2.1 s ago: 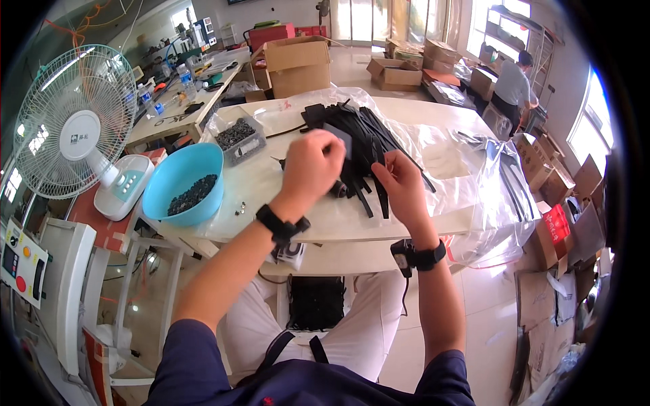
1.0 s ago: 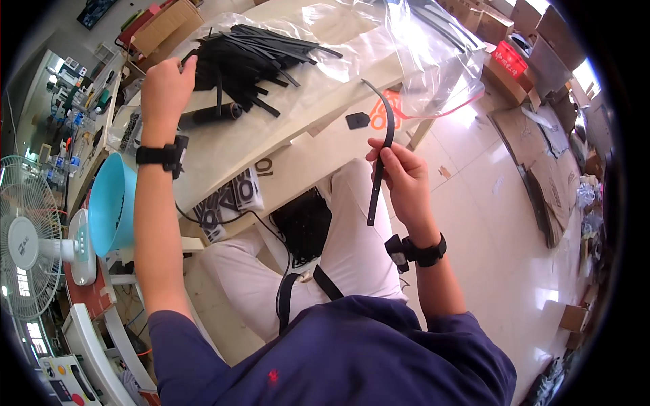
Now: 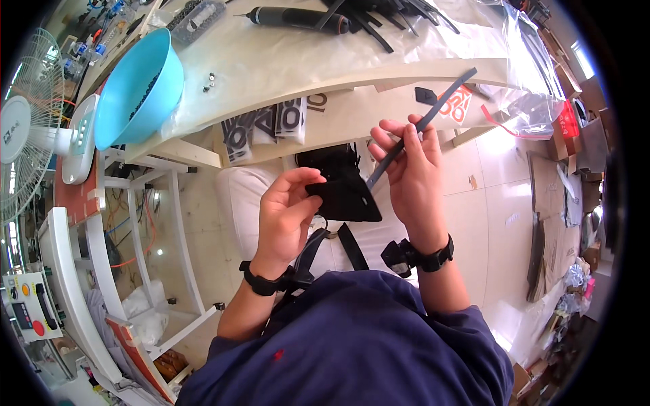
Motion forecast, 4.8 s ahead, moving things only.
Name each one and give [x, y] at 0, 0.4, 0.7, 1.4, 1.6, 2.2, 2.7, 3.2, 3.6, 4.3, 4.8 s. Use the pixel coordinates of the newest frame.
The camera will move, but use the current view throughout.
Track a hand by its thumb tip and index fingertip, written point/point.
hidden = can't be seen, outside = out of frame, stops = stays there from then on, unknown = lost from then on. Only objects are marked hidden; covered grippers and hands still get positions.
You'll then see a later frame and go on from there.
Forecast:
black rectangular luggage tag: [345, 198] [341, 189] [345, 186] [346, 210] [348, 216] [339, 237] [331, 229] [334, 227] [338, 225] [331, 228] [333, 227]
thin black strap: [418, 127] [409, 136] [396, 146] [374, 154] [365, 162] [360, 152] [348, 156] [354, 157] [359, 153] [346, 160] [351, 158]
left hand: [314, 201]/[312, 172] [314, 195]/[310, 168] [316, 192]/[311, 166] [347, 213]/[342, 190] [347, 215]/[346, 202] [342, 223]/[346, 210] [331, 209]/[338, 201] [338, 213]/[344, 204] [342, 211]/[344, 199] [331, 203]/[336, 205] [334, 203]/[338, 205]
right hand: [414, 126]/[408, 120] [405, 133]/[399, 131] [401, 136]/[394, 136] [378, 145]/[371, 144] [368, 151]/[361, 148] [350, 161]/[337, 155] [339, 182]/[338, 184] [346, 173]/[341, 174] [350, 167]/[345, 169] [338, 182]/[333, 174] [340, 184]/[338, 173]

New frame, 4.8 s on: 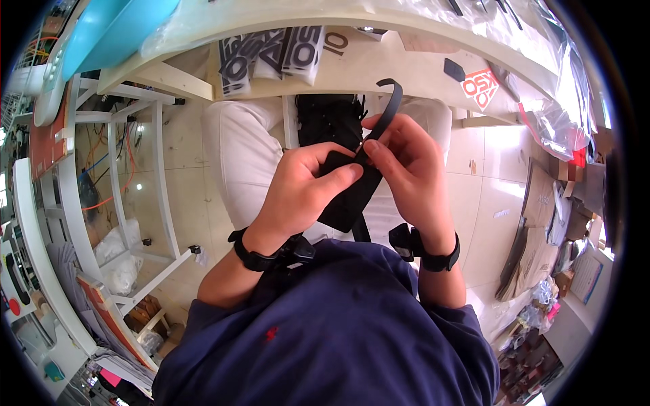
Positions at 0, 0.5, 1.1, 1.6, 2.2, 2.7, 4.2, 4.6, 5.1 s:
black rectangular luggage tag: [348, 195] [320, 164] [252, 157] [267, 165] [299, 191] [308, 194] [284, 161] [268, 157] [258, 155]
thin black strap: [386, 118] [334, 93] [238, 104] [255, 99] [311, 121] [322, 121] [275, 100] [253, 99] [236, 92]
small metal screw post: hidden outside outside [265, 129] hidden hidden hidden hidden hidden
small black screw: hidden hidden hidden hidden hidden hidden outside outside [261, 39]
left hand: [355, 168]/[357, 169] [319, 147]/[323, 136] [241, 144]/[249, 136] [251, 145]/[261, 130] [292, 165]/[304, 158] [304, 169]/[312, 165] [280, 134]/[282, 131] [260, 136]/[262, 135] [248, 126]/[254, 125]
right hand: [367, 146]/[367, 132] [347, 85]/[348, 73] outside [279, 117]/[285, 117] [313, 145]/[319, 150] [321, 161]/[332, 158] [285, 46]/[295, 44] outside [264, 53]/[266, 44]

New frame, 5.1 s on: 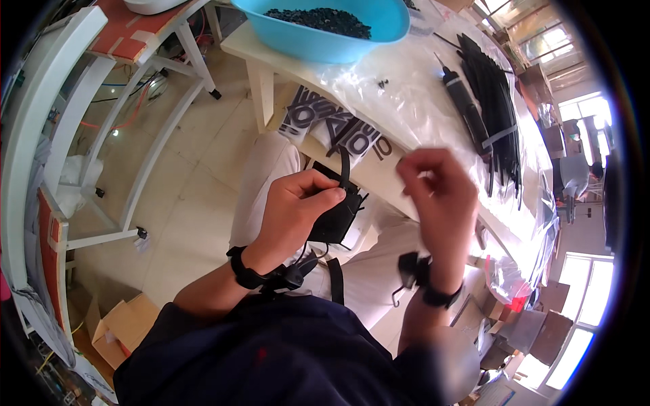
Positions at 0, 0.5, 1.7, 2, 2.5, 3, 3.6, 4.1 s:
black rectangular luggage tag: [331, 218] [370, 246] [362, 239] [360, 239] [363, 239] [371, 242] [352, 229] [335, 223]
thin black strap: [345, 162] [386, 188] [371, 179] [374, 183] [379, 185] [376, 181] [360, 170] [345, 165]
small black screw: [396, 147] [390, 229] [379, 221] [382, 224] hidden hidden hidden hidden
left hand: [339, 194]/[340, 195] [375, 229]/[375, 220] [368, 222]/[370, 214] [365, 221]/[369, 214] [367, 223]/[371, 219] [369, 224]/[374, 218] [352, 209]/[353, 200] [340, 190]/[340, 189]
right hand: [402, 167]/[406, 161] [388, 235]/[396, 228] [377, 228]/[384, 223] [384, 224]/[389, 222] [382, 227]/[385, 225] [379, 228]/[385, 228] [416, 193]/[431, 184] [467, 121]/[475, 113]

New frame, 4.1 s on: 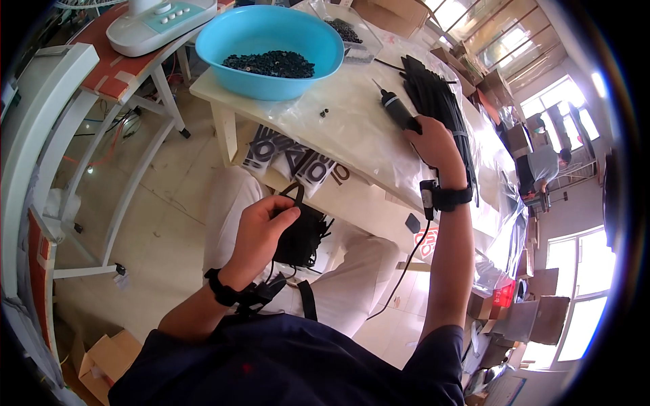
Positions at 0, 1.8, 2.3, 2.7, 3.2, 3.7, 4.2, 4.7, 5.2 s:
black rectangular luggage tag: [295, 239] [291, 252] [283, 263] [271, 260] [270, 246] [268, 244] [271, 241] stops
thin black strap: [299, 187] [335, 196] [337, 215] [320, 223] [311, 205] [301, 208] [307, 204] [307, 210] [307, 202]
black electric screwdriver: [403, 116] [336, 265] [313, 281] [314, 279] [308, 273] [302, 270] [302, 268] stops
left hand: [296, 209]/[297, 208] [285, 201]/[300, 210] [284, 211]/[301, 224] [277, 210]/[289, 224] [268, 207]/[278, 212] [263, 207]/[271, 209] [264, 205]/[272, 206] stops
right hand: [412, 135]/[420, 127] [330, 300]/[327, 273] [315, 310]/[311, 284] [320, 307]/[323, 277] [310, 298]/[325, 267] [307, 297]/[322, 265] [305, 296]/[323, 262] stops

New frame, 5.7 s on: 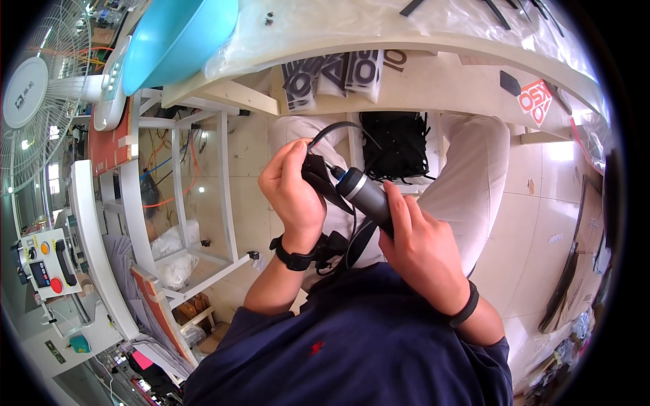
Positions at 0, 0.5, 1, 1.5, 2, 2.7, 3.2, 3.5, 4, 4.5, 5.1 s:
black rectangular luggage tag: [323, 182] [325, 181] [326, 182] [322, 183] [314, 180] [321, 183] [322, 184] [323, 183] [326, 180] [379, 168] hidden
thin black strap: [344, 124] [351, 125] [349, 126] [345, 117] [360, 137] [359, 133] [362, 136] [362, 144] [372, 133] [352, 95] hidden
black electric screwdriver: [370, 200] [370, 200] [370, 200] [366, 200] [362, 203] [361, 199] [361, 199] [361, 199] [386, 210] [462, 190] [469, 97]
left hand: [294, 146]/[308, 140] [295, 146]/[309, 141] [295, 146]/[310, 143] [288, 143]/[307, 136] [286, 142]/[312, 153] [288, 143]/[313, 151] [292, 141]/[313, 150] [293, 141]/[313, 149] [304, 135]/[325, 142] [355, 136]/[363, 127] [313, 84]/[316, 77]
right hand: [391, 233]/[392, 183] [395, 232]/[394, 186] [393, 233]/[393, 186] [388, 233]/[390, 183] [390, 238]/[389, 186] [399, 229]/[393, 187] [398, 227]/[392, 187] [396, 226]/[392, 186] [404, 237]/[407, 193] [464, 218]/[476, 178] [475, 144]/[487, 78]

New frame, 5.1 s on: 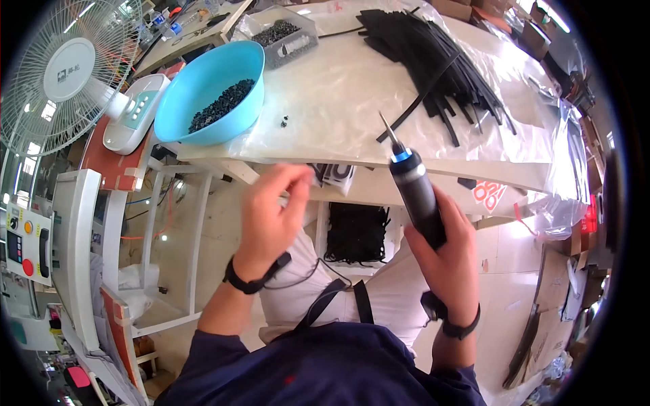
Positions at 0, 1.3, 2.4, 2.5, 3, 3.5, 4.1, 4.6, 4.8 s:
black electric screwdriver: [417, 198] [358, 85] stops
left hand: [309, 181]/[311, 175] [298, 129]/[301, 125] [298, 135]/[300, 131] [298, 134]/[301, 131] [299, 139]/[300, 135] [296, 129]/[299, 128] [297, 129]/[298, 126] [296, 140]/[297, 135] [297, 139]/[299, 134]
right hand: [413, 231]/[428, 186] [295, 30]/[296, 26] [285, 24]/[286, 28] [285, 21]/[286, 26] [287, 18]/[291, 22] [297, 96]/[311, 105] [294, 92]/[308, 102] [295, 35]/[296, 35] [300, 46]/[300, 44]

